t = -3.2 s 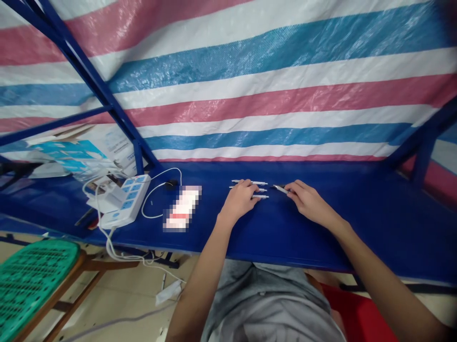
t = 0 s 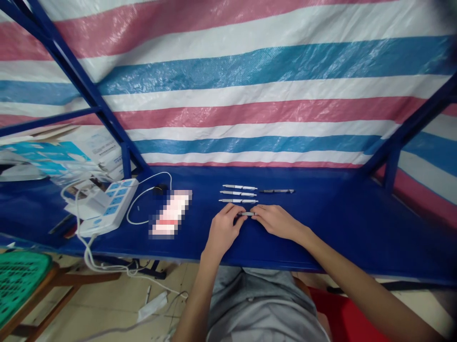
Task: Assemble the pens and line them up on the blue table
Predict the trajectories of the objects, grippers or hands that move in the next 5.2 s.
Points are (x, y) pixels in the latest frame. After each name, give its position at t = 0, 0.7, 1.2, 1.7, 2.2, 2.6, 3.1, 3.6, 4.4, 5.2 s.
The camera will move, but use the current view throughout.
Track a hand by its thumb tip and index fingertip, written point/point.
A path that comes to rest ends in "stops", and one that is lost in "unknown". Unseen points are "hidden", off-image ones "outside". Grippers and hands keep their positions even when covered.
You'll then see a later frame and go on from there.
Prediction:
white pen with grey grip: (248, 214) (247, 213) (248, 214) (247, 212) (248, 212) (247, 212) (246, 212) (241, 205) (244, 206) (244, 211)
left hand: (244, 215)/(246, 213) (242, 215)/(244, 211) (241, 212)/(243, 215) (242, 214)/(244, 213) (241, 210)/(241, 217) (242, 212)/(243, 213) (238, 207)/(239, 215) (231, 206)/(235, 203) (228, 213)/(233, 211) (238, 214)/(239, 208)
right hand: (252, 216)/(252, 218) (253, 216)/(251, 217) (253, 217)/(251, 217) (253, 216)/(251, 216) (252, 216)/(252, 216) (252, 215)/(253, 217) (253, 214)/(253, 217) (259, 212)/(243, 203) (262, 211)/(245, 203) (255, 214)/(245, 212)

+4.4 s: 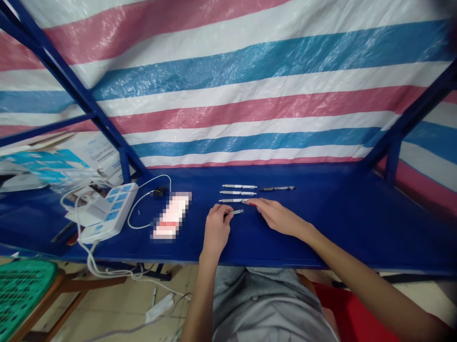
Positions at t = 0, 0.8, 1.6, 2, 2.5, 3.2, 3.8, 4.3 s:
left hand: (229, 213)/(234, 212) (238, 214)/(239, 208) (239, 214)/(243, 215) (238, 214)/(241, 213) (238, 213)/(241, 210) (241, 214)/(241, 211) (238, 212)/(241, 210) (235, 211)/(240, 207)
right hand: (262, 210)/(245, 202) (256, 213)/(246, 212) (253, 215)/(253, 219) (256, 214)/(253, 218) (255, 213)/(253, 216) stops

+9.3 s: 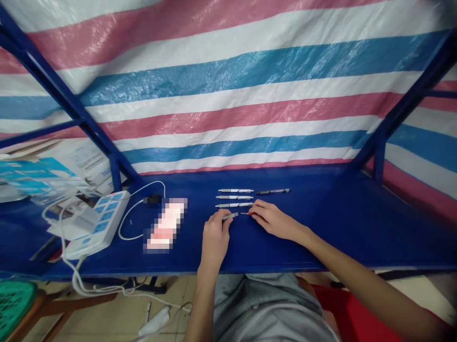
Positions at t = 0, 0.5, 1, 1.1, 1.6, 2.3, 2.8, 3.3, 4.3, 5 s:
left hand: (228, 218)/(232, 217) (237, 220)/(240, 217) (239, 221)/(243, 219) (239, 221)/(242, 219) (236, 218)/(239, 216) (237, 220)/(241, 218) (235, 219)/(240, 220) (238, 220)/(241, 214) (241, 222)/(243, 217) (238, 221)/(242, 219)

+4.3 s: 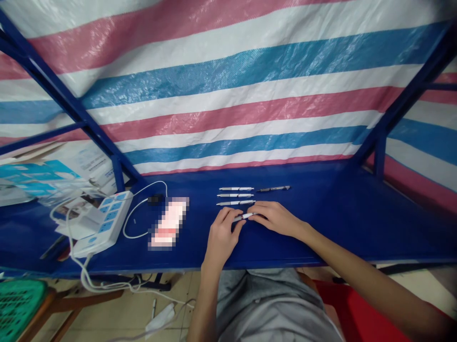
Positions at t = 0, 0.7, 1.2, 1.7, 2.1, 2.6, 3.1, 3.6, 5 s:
white pen with grey grip: (245, 217) (247, 214) (248, 214) (244, 207) (244, 209) stops
left hand: (242, 219)/(244, 214) (239, 218)/(243, 216) (240, 218)/(243, 213) (235, 212)/(231, 210) (235, 213)/(234, 210) (235, 215)/(239, 213) stops
right hand: (250, 217)/(247, 217) (252, 215)/(252, 214) (252, 216)/(253, 216) (254, 207)/(252, 207) (254, 208)/(252, 208) (253, 212)/(251, 212) stops

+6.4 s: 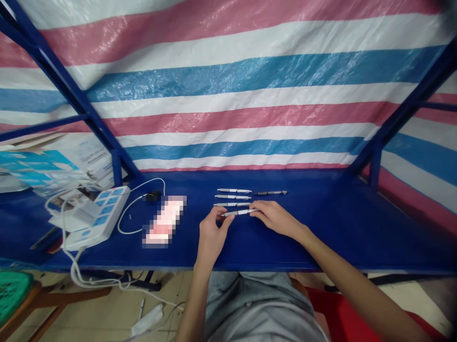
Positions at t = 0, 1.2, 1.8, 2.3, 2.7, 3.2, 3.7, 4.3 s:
white pen with grey grip: (241, 212) (240, 212) (240, 214) (240, 213) (244, 204) (248, 205) stops
left hand: (231, 214)/(228, 212) (230, 213)/(229, 219) (231, 215)/(231, 220) (232, 214)/(231, 217) (233, 215)/(235, 209) (240, 222)/(247, 206) (242, 224)/(249, 207) (240, 224)/(251, 215)

